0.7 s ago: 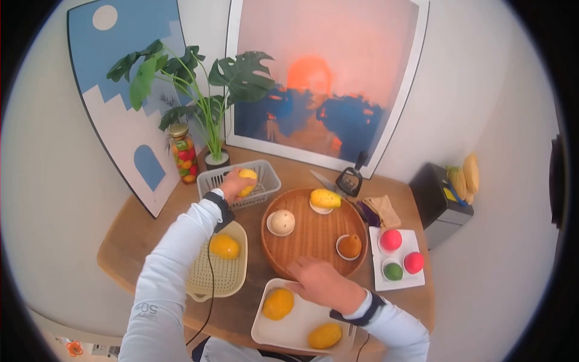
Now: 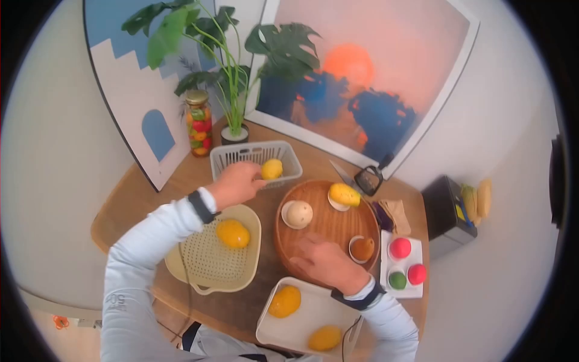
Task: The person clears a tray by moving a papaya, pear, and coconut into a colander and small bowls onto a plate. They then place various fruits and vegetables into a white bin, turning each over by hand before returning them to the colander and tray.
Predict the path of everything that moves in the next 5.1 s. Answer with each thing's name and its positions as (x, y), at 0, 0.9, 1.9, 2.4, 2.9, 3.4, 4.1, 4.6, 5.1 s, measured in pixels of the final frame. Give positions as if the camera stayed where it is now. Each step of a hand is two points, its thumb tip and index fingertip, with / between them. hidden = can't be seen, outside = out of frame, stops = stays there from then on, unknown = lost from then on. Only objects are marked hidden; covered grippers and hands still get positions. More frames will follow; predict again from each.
orange-yellow mango: (325, 338) (321, 340) (317, 325) (313, 325) (312, 323) (309, 323) (265, 273) (213, 256) (213, 256)
orange-yellow mango: (285, 301) (285, 301) (285, 301) (285, 301) (285, 301) (285, 301) (285, 301) (285, 301) (296, 311)
left hand: (263, 184)/(257, 179) (321, 344)/(323, 330) (310, 340)/(327, 315) (314, 337)/(324, 313) (310, 342)/(329, 316) (307, 341)/(328, 320) (267, 298)/(284, 275) (200, 245)/(202, 224) (295, 322)/(308, 307)
right hand: (296, 260)/(299, 249) (327, 348)/(333, 333) (326, 344)/(340, 317) (321, 344)/(337, 321) (317, 343)/(337, 318) (318, 339)/(332, 315) (323, 339)/(327, 328) (326, 346)/(332, 334) (324, 348)/(331, 333)

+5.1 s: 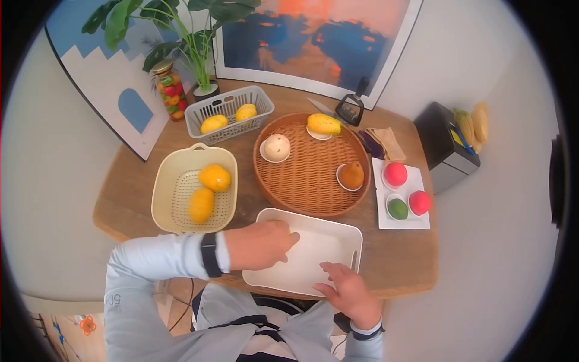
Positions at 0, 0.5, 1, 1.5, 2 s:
orange-yellow mango: (288, 247) (298, 256) (333, 253) (327, 248) (322, 243)
left hand: (281, 256)/(293, 237) (287, 267)/(307, 248) (335, 253)/(339, 234) (320, 259)/(330, 225) (318, 247)/(328, 223)
right hand: (318, 286)/(325, 268) (319, 286)/(327, 268) (328, 277)/(350, 243) (320, 271)/(343, 236) (318, 268)/(340, 232)

